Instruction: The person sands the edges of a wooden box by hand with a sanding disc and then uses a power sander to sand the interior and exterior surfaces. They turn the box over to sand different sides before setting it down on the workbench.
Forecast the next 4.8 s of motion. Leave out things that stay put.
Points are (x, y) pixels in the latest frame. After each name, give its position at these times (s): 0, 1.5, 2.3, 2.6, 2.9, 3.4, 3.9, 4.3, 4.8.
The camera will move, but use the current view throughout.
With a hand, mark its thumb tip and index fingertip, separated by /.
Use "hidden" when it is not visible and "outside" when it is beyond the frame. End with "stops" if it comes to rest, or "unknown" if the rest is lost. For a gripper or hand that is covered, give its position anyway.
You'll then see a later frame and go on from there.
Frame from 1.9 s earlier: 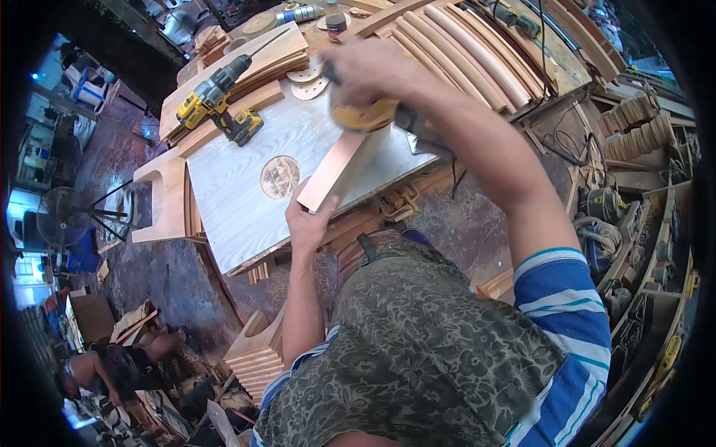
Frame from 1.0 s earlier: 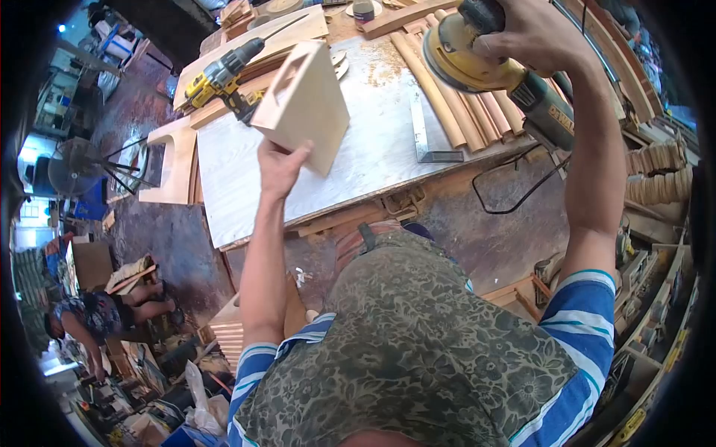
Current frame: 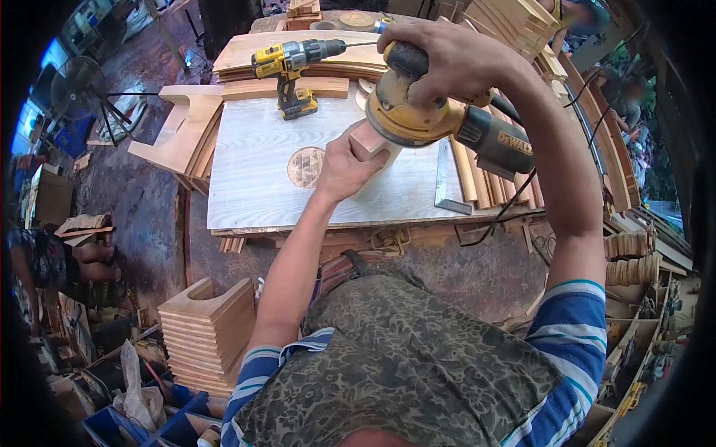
shallow wooden box: (374, 150) (374, 156) (382, 150) (376, 165) (385, 154) (374, 158) (384, 157) (391, 167) (359, 179)
yellow and black power sander: (442, 116) (433, 119) (451, 109) (422, 127) (453, 113) (455, 134) (453, 120) (505, 122) (467, 156)
left hand: (388, 152)/(379, 124) (388, 162)/(380, 136) (389, 164)/(378, 129) (390, 171)/(381, 145) (390, 163)/(382, 131) (386, 160)/(378, 129) (390, 166)/(380, 136) (385, 193)/(381, 157) (408, 211)/(412, 192)
right hand: (425, 97)/(390, 45) (412, 103)/(373, 57) (434, 88)/(407, 40) (397, 111)/(366, 57) (435, 90)/(412, 41) (432, 115)/(407, 68) (428, 97)/(397, 44) (491, 105)/(473, 64) (461, 147)/(447, 112)

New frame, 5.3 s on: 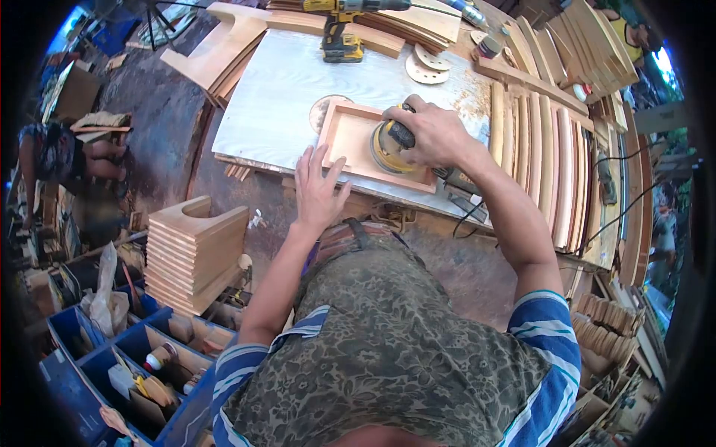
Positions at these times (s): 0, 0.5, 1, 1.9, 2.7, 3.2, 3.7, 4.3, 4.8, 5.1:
shallow wooden box: (374, 145) (368, 144) (372, 142) (370, 140) (373, 139) (373, 142) (374, 143) (364, 157) (375, 174) (383, 167)
yellow and black power sander: (416, 156) (401, 154) (403, 157) (373, 144) (356, 138) (380, 148) (410, 165) (416, 168) (412, 168) (397, 178)
left hand: (346, 182)/(342, 160) (343, 181)/(345, 163) (329, 132)/(323, 114) (329, 134)/(324, 115) (324, 123)/(326, 113) (334, 128)/(329, 114) (332, 130)/(329, 114) (337, 205)/(318, 160) (347, 224)/(336, 196) (369, 227)/(360, 204)
right hand: (409, 152)/(389, 116) (391, 153)/(370, 121) (387, 148)/(380, 113) (368, 149)/(358, 117) (350, 140)/(340, 111) (375, 144)/(369, 110) (396, 146)/(400, 115) (402, 141)/(423, 110) (399, 144)/(425, 114) (387, 147)/(424, 126)

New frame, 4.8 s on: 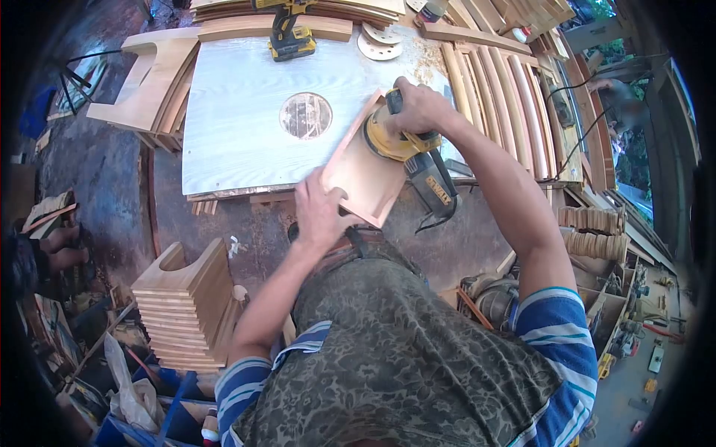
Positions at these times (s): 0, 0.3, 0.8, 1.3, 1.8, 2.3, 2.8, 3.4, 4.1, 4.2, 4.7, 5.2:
shallow wooden box: (371, 163) (376, 154) (376, 154) (382, 149) (382, 146) (390, 144) (408, 133) (412, 137) (316, 139) (303, 182) (243, 266) (209, 272)
yellow and black power sander: (407, 148) (396, 162) (394, 151) (400, 167) (403, 160) (483, 169) (493, 179) (504, 171) (472, 152) (455, 143) (421, 112) (397, 77)
left hand: (360, 221)/(339, 197) (380, 217)/(365, 197) (380, 218)/(368, 205) (386, 212)/(359, 168) (386, 203)/(358, 162) (355, 173)/(344, 149) (361, 150)/(380, 127) (376, 166)/(377, 143) (276, 183)/(247, 173) (287, 200)/(276, 197) (230, 302)/(210, 305) (202, 293)/(200, 281)
right hand: (391, 127)/(403, 92) (381, 134)/(406, 104) (381, 114)/(406, 92) (388, 147)/(408, 113) (390, 135)/(409, 103) (489, 153)/(502, 114) (490, 174)/(503, 151) (507, 161)/(520, 132) (475, 138)/(481, 103) (455, 126)/(456, 89) (408, 88)/(403, 50) (425, 130)/(434, 99)

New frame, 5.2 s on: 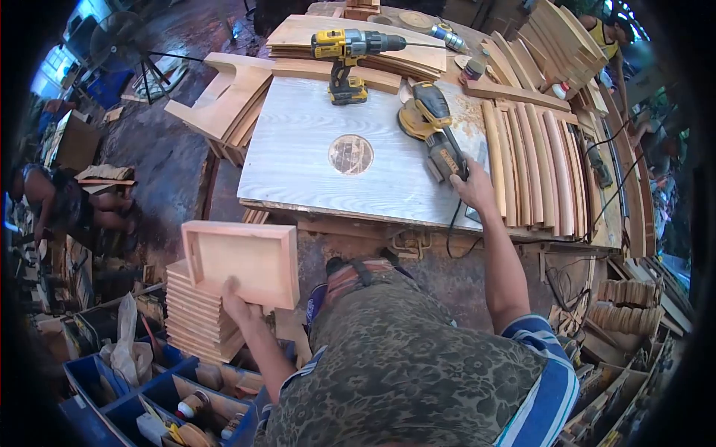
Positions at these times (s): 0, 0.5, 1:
shallow wooden box: (241, 264) (262, 233) (269, 263)
yellow and black power sander: (432, 129) (411, 123) (403, 128)
left hand: (229, 277)/(231, 269) (238, 245)/(234, 235) (259, 281)/(245, 274)
right hand: (454, 179)/(465, 151) (446, 168)/(456, 149) (392, 192)/(396, 158)

